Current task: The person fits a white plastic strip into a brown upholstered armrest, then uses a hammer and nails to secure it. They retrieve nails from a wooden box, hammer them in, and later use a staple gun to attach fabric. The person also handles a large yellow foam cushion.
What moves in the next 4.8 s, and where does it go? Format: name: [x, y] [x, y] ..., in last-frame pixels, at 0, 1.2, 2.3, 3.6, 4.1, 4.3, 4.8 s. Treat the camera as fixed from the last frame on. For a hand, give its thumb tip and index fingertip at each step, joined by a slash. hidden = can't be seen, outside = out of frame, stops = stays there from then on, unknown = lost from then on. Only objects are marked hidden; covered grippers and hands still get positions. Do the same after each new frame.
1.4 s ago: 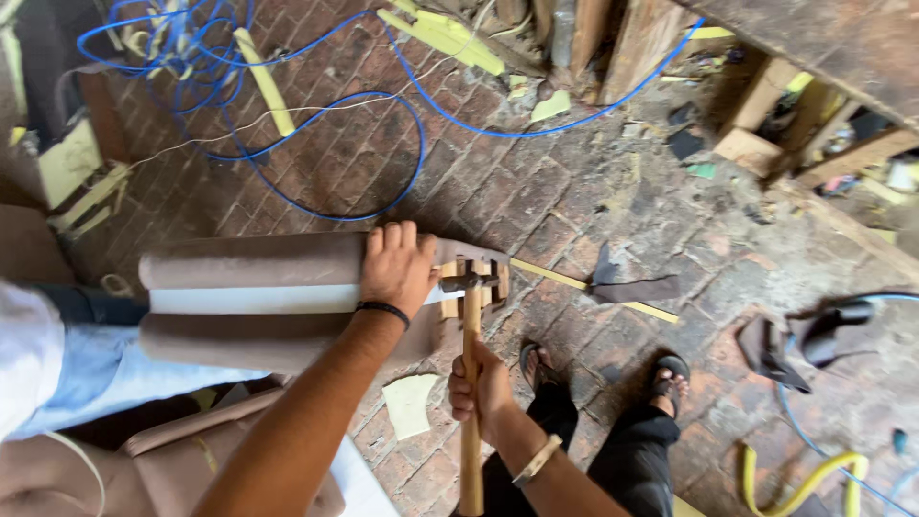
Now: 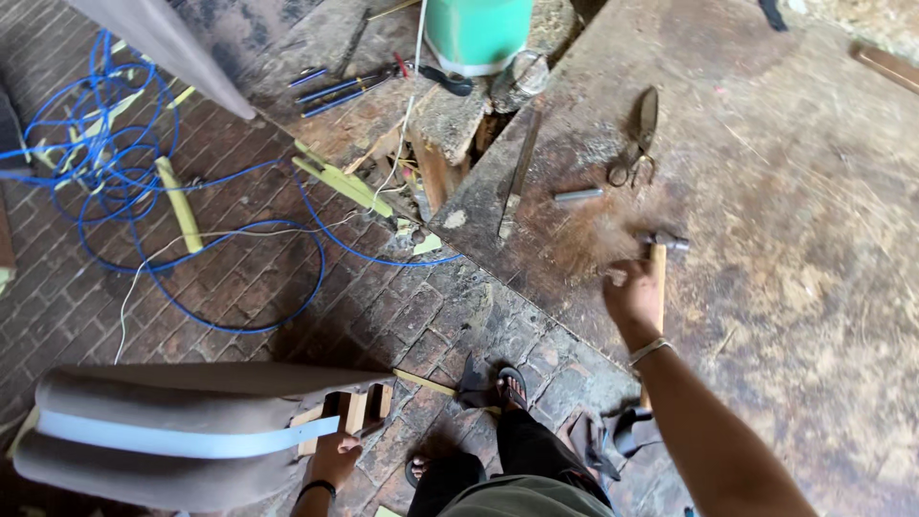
brown upholstered armrest: [201, 431] [152, 388] [162, 367] hidden hidden hidden hidden
small strip of metal staples: [579, 195] [579, 195] [579, 195] [579, 195] [579, 195] [603, 207] [538, 185]
left hand: [371, 436]/[362, 425] [214, 364]/[122, 375] [222, 391]/[155, 386] [390, 213]/[390, 197] [427, 225]/[432, 212] [449, 222]/[456, 214] [424, 227]/[428, 222]
right hand: [607, 276]/[613, 263] [433, 235]/[443, 236] [303, 114]/[299, 106] [526, 230]/[533, 228] [610, 250]/[623, 253] [608, 237]/[611, 260] [540, 215]/[546, 215]

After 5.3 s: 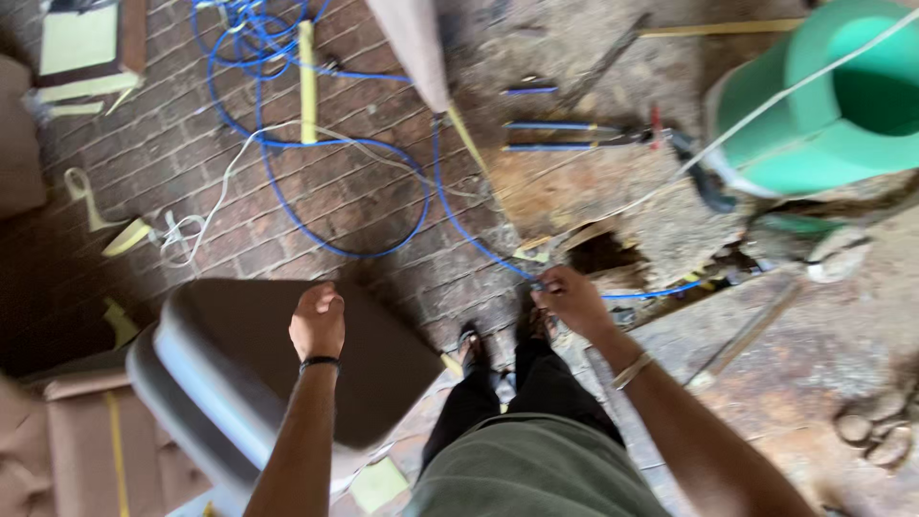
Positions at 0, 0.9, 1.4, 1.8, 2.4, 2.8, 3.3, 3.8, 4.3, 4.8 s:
brown upholstered armrest: [280, 385] [267, 408] [295, 394] [288, 385] [254, 380] [254, 370] [298, 436] outside outside outside
long flat metal blade: [747, 337] [747, 337] [747, 337] [727, 340] [334, 288] [162, 256] [167, 377] outside outside outside
small strip of metal staples: [540, 286] [683, 346] [735, 346] hidden hidden hidden hidden hidden hidden hidden
left hand: [341, 294]/[328, 281] [238, 330]/[181, 300] [314, 378]/[249, 354] [341, 404]/[277, 372] [243, 343]/[189, 351] [216, 353]/[175, 372] [271, 484]/[244, 499] outside outside outside
right hand: [530, 292]/[536, 278] [673, 338]/[691, 329] [727, 332]/[758, 337] [730, 321]/[728, 315] [369, 294]/[384, 291] [188, 261]/[190, 256] [239, 355]/[241, 343] [335, 468]/[353, 471] [339, 480]/[343, 474] [328, 473]/[321, 474]

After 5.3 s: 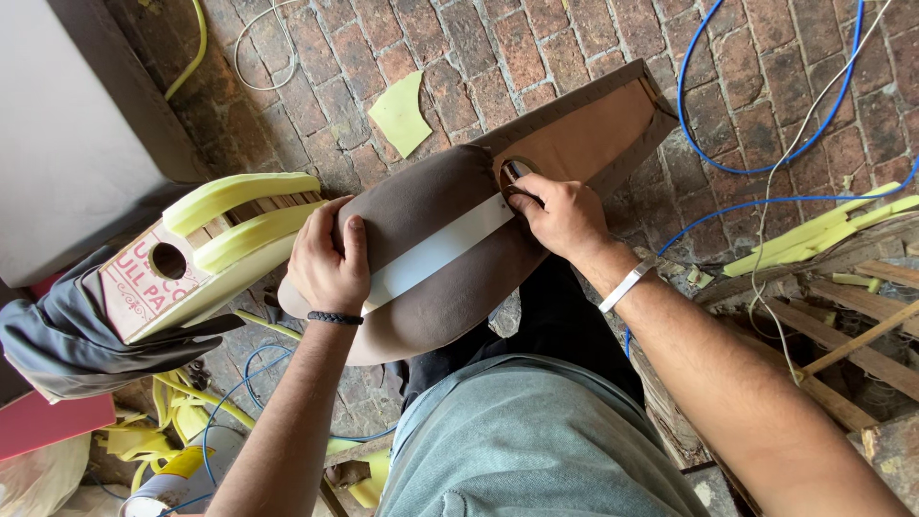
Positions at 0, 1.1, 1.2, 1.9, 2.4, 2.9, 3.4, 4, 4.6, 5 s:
brown upholstered armrest: [462, 221] [462, 219] [463, 219] [461, 216] [461, 214] [466, 207] [468, 205] [472, 203] [482, 197] [539, 193]
long flat metal blade: [518, 182] [517, 175] [517, 176] [521, 183] [533, 167] [529, 160] [556, 174] [547, 169] [593, 186] [654, 202]
white plastic strip with black backing: [435, 251] [435, 251] [435, 251] [435, 251] [435, 251] [435, 251] [435, 251] [464, 218] [510, 214] [579, 226]
left hand: [356, 211]/[347, 201] [358, 204]/[346, 193] [357, 203]/[347, 193] [359, 198]/[347, 189] [363, 193]/[352, 182] [379, 180]/[365, 169] [387, 172]/[372, 161] [393, 167]/[378, 156] [477, 146]/[448, 96] [549, 175]/[513, 72]
right hand: [515, 198]/[515, 185] [513, 191]/[514, 179] [513, 190]/[514, 179] [519, 190]/[512, 177] [523, 176]/[526, 165] [523, 172]/[531, 164] [542, 185]/[541, 164] [539, 181]/[547, 168] [579, 183]/[581, 195] [619, 190]/[615, 201]

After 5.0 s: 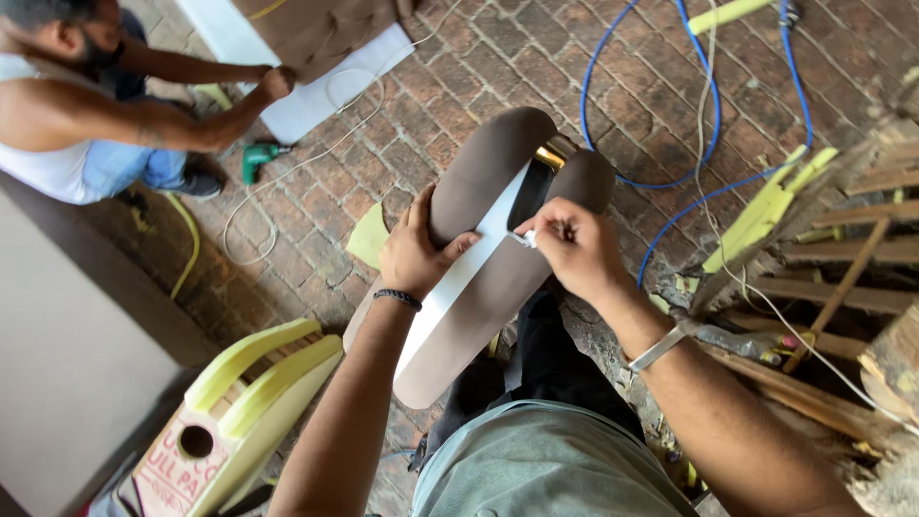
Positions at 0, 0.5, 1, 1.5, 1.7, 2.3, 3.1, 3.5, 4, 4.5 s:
brown upholstered armrest: [481, 256] [559, 184] [581, 166] [579, 161] [574, 165] [553, 184] stops
long flat metal blade: [560, 230] [578, 237] [560, 262] [532, 306] [519, 326] [487, 375] [452, 463] [468, 462] [516, 456] [507, 489]
white plastic strip with black backing: [481, 258] [662, 120] [647, 137] [522, 276] [493, 365] outside outside outside outside outside
left hand: [483, 239]/[429, 181] [565, 133]/[541, 75] [579, 138]/[566, 83] [525, 284]/[517, 241] [526, 307]/[532, 280] [427, 460]/[435, 442] [434, 467]/[450, 458] [465, 477]/[485, 463] [528, 483]/[535, 458] outside
right hand: [532, 231]/[533, 239] [578, 225]/[576, 234] [560, 256]/[562, 260] [480, 361]/[486, 368] [472, 411]/[478, 422] [462, 407]/[470, 404] [438, 487]/[453, 474] [460, 483]/[470, 462] [497, 503]/[503, 493] outside

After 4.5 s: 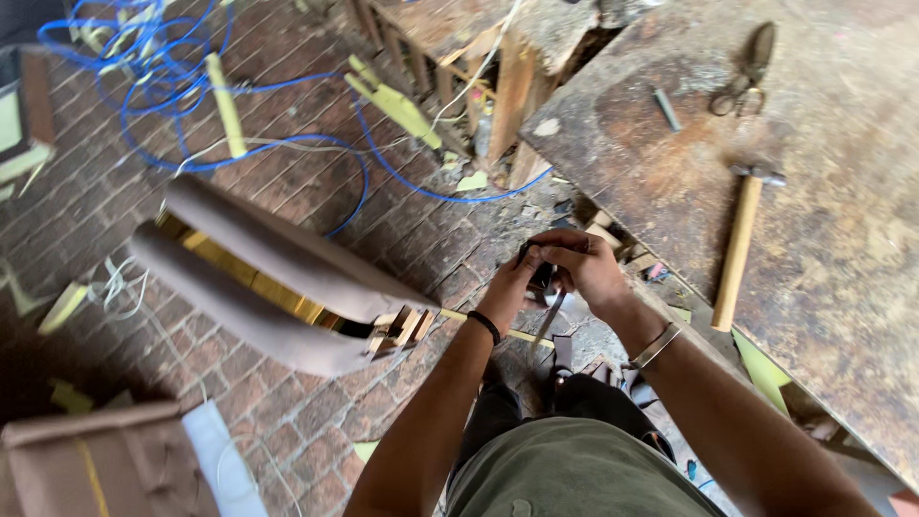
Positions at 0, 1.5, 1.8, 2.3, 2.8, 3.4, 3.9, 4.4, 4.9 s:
brown upholstered armrest: [280, 280] [280, 280] [280, 280] [280, 280] [280, 280] [280, 280] [251, 275] [253, 277] [253, 296]
long flat metal blade: [546, 323] [716, 151] [716, 151] [716, 151] [716, 151] hidden hidden hidden hidden
white plastic strip with black backing: [543, 276] [630, 160] [597, 153] [501, 206] [456, 217] [439, 148] [369, 133] hidden hidden
left hand: [533, 248]/[549, 258] [628, 144]/[637, 134] [587, 131]/[590, 131] [489, 170]/[502, 170] [452, 223]/[448, 207] [355, 209]/[344, 198] [275, 231]/[213, 219] [277, 241]/[222, 226] [293, 261]/[239, 247]
right hand: [546, 249]/[533, 241] [631, 155]/[628, 135] [609, 160]/[613, 135] [503, 224]/[498, 192] [455, 224]/[452, 206] [421, 159]/[420, 140] [361, 141]/[364, 128] [189, 201]/[167, 174] [191, 223]/[174, 206]

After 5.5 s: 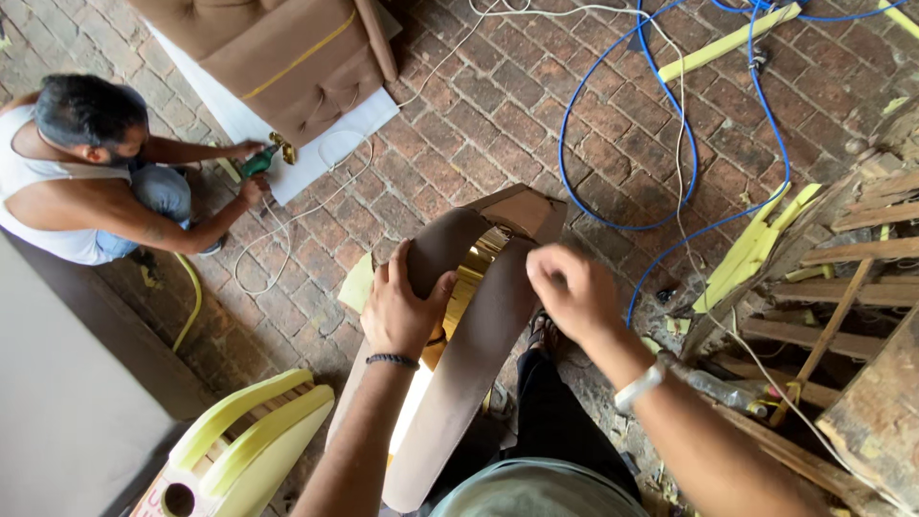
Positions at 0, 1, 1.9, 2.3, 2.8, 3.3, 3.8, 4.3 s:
brown upholstered armrest: [445, 337] [446, 304] [475, 275] [429, 302] [369, 357] [353, 393] stops
left hand: [453, 277]/[401, 240] [346, 357]/[288, 330] [364, 474]/[355, 469] [384, 507]/[380, 505] [384, 512]/[383, 510] outside/[313, 512] outside outside
right hand: [523, 273]/[526, 264] [389, 276]/[434, 301] [370, 347]/[402, 346] [312, 428]/[334, 421] [263, 505]/[276, 506] [274, 509]/[280, 496] outside outside

